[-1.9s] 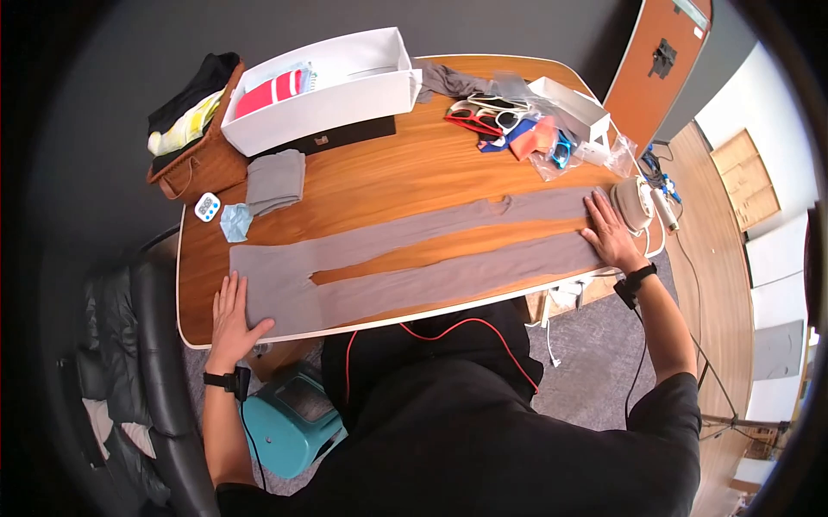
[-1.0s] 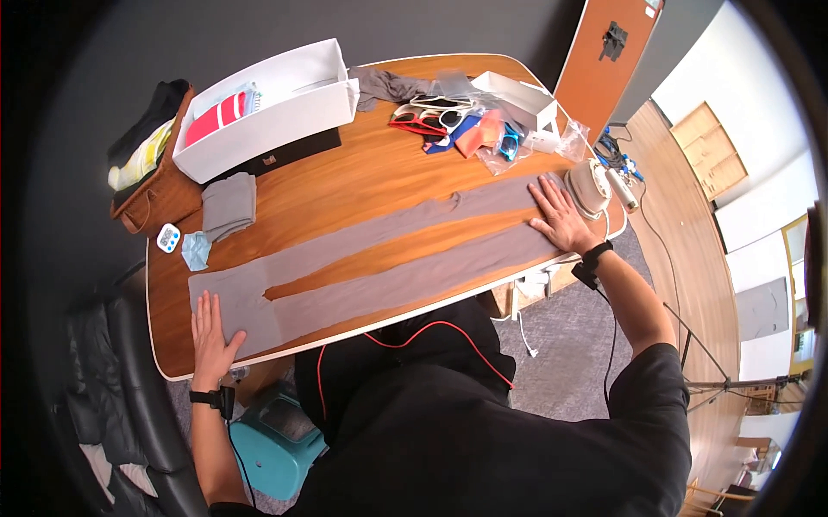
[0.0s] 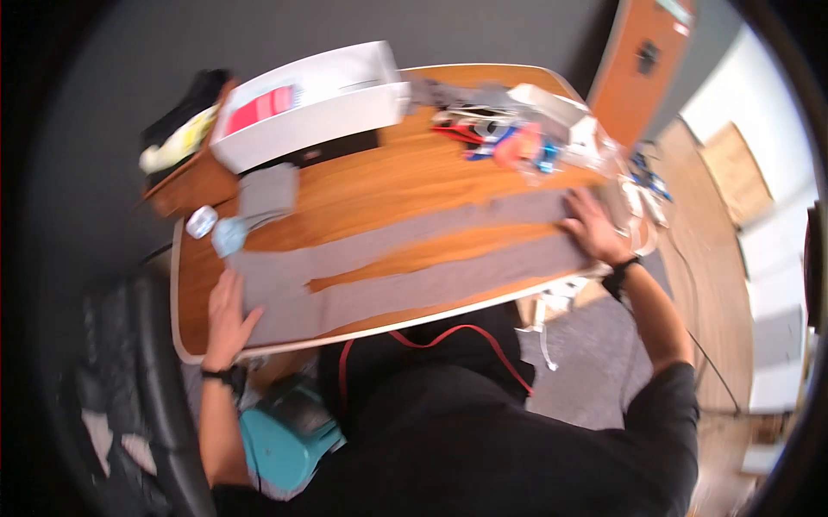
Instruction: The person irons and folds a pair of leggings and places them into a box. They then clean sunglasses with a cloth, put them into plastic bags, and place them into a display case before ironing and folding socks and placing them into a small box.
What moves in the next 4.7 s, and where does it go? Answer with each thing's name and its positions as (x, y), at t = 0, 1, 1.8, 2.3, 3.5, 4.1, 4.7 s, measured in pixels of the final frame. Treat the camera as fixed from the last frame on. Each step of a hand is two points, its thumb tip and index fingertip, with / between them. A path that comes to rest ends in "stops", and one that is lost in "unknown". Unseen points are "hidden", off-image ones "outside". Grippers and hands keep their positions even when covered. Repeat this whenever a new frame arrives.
gray leggings: (411, 287) (385, 243) (396, 289) (421, 288) (435, 285) stops
left hand: (258, 309)/(238, 275) (248, 264)/(244, 253) (233, 329)/(232, 321) (235, 336)/(234, 329) (238, 334)/(234, 330) (240, 334)/(240, 321) (242, 333)/(241, 323)
right hand: (567, 223)/(568, 198) (570, 188)/(569, 187) (595, 235)/(593, 229) (594, 248)/(589, 241) (605, 247)/(605, 243) (598, 255)/(596, 247) (570, 263)/(566, 254)

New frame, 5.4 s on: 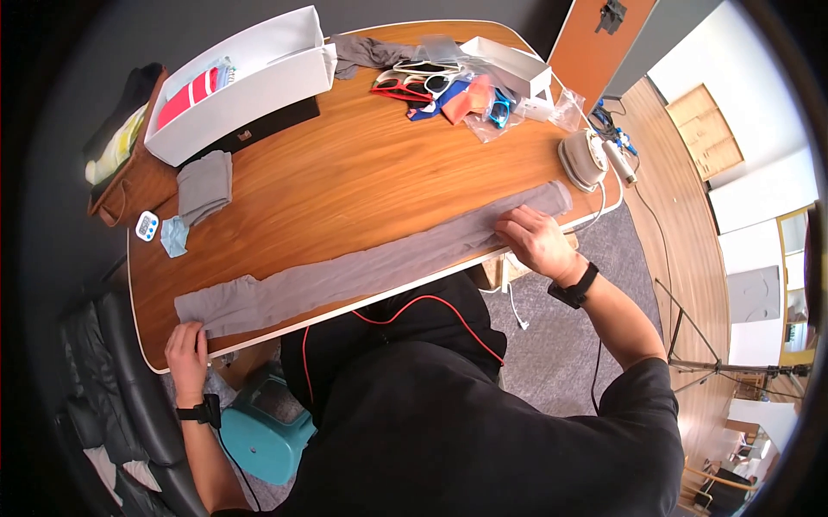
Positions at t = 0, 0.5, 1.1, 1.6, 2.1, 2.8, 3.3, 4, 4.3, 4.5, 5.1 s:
gray leggings: (375, 269) (372, 272) (367, 273) (365, 252) (358, 237) (366, 238) stops
left hand: (198, 333)/(196, 326) (198, 336)/(197, 331) (195, 326)/(191, 319) (194, 310)/(189, 300) (229, 310)/(198, 274) (237, 324)/(204, 285) (233, 306)/(206, 272) (229, 312)/(202, 277) (227, 315)/(200, 278) (229, 315)/(202, 273) (209, 330)/(193, 285)
right hand: (505, 241)/(501, 231) (510, 242)/(506, 236) (512, 222)/(508, 211) (521, 190)/(516, 158) (480, 218)/(477, 175) (328, 292)/(296, 242) (233, 317)/(219, 269) (254, 309)/(241, 247) (337, 306)/(314, 236) (394, 278)/(392, 209) (490, 228)/(503, 175)

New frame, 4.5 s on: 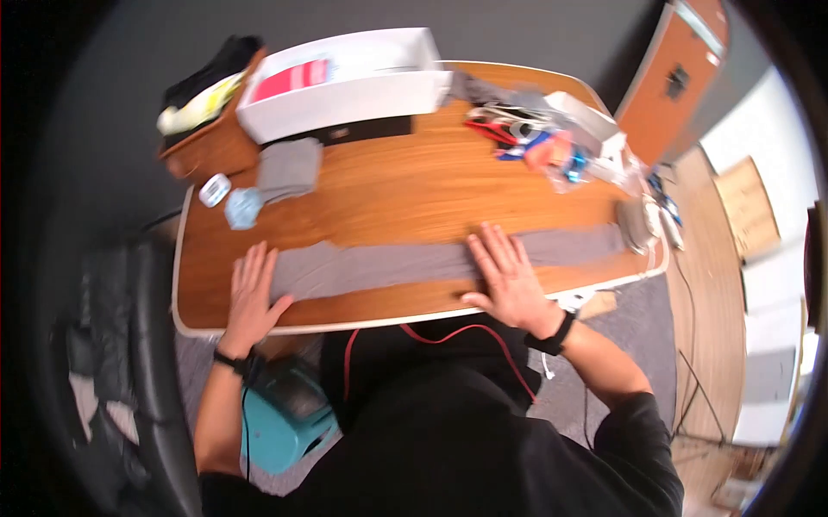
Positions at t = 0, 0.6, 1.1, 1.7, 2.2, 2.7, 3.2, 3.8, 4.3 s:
small cream handheld iron: (642, 221) (642, 221) (642, 221) (641, 224) (555, 254) (572, 249) (589, 248) (610, 246) (619, 242)
left hand: (288, 297)/(271, 250) (258, 307)/(255, 259) (266, 303)/(250, 256) (442, 336)/(446, 273) (464, 337)/(479, 276) stops
right hand: (463, 299)/(475, 236) (551, 271)/(570, 225) (622, 234)/(639, 206) (661, 234)/(655, 249) (567, 257)/(562, 265) (585, 251)/(582, 254) (602, 251)/(596, 257) (625, 244)/(619, 257) (632, 240)/(628, 252)

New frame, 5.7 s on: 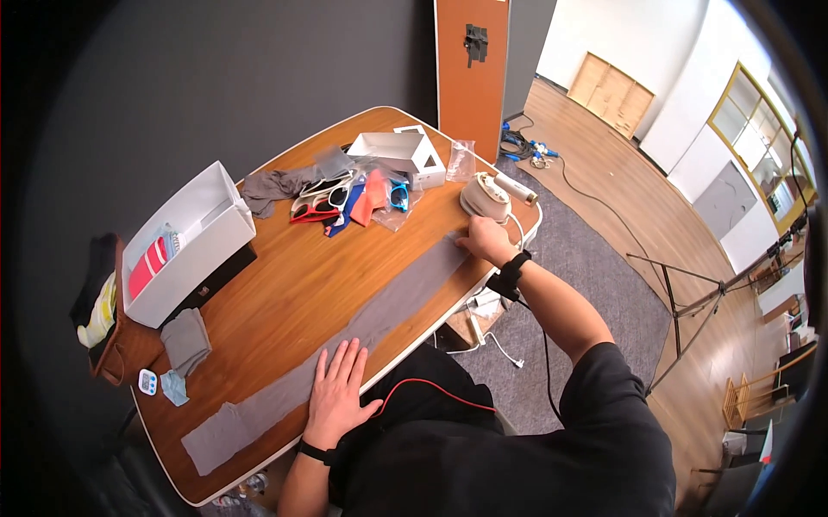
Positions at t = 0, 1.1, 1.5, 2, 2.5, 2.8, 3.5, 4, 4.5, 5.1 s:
right hand: (461, 240)/(471, 236) (420, 273)/(424, 263) (418, 283)/(421, 276) (443, 266)/(454, 259) (460, 253)/(466, 249) (460, 254)/(466, 248) (431, 259)/(436, 258) (405, 297)/(413, 288) (424, 269)/(422, 250) (404, 300)/(415, 293)

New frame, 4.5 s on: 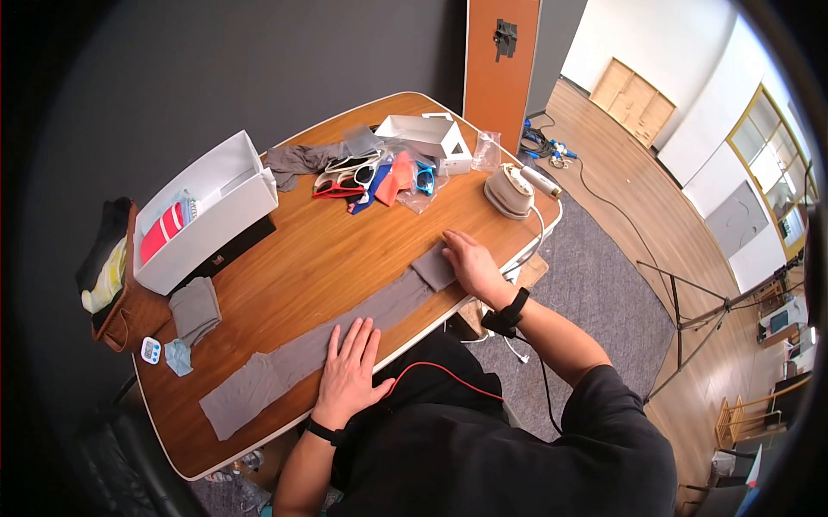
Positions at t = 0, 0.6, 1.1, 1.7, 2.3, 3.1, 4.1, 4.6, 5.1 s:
small cream handheld iron: (512, 191) (512, 191) (512, 191) (512, 191) (513, 191) (372, 314) (380, 306) (397, 294) (409, 287)
right hand: (446, 252)/(446, 234) (425, 282)/(436, 276) (414, 283)/(424, 280) (417, 292)/(420, 244) (527, 185)/(535, 172) (390, 310)/(394, 327) (385, 305)/(392, 326) (406, 289)/(409, 310) (420, 282)/(420, 302)

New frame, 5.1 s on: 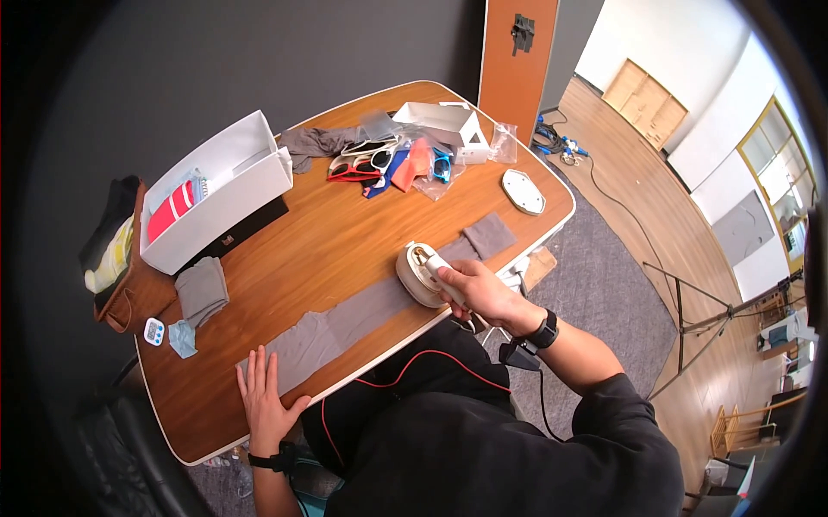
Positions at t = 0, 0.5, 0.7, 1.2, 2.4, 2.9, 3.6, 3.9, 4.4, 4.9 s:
small cream handheld iron: (426, 273) (433, 267) (436, 265) (447, 258) (458, 253) (461, 248) (398, 286) (432, 269) (533, 182) (528, 182)
right hand: (437, 268)/(435, 288) (445, 262)/(444, 283) (447, 259)/(450, 280) (461, 251)/(457, 272) (472, 246)/(470, 267) (478, 244)/(473, 262) (413, 286)/(420, 306) (448, 267)/(446, 287) (547, 171)/(556, 192) (537, 162)/(549, 185)

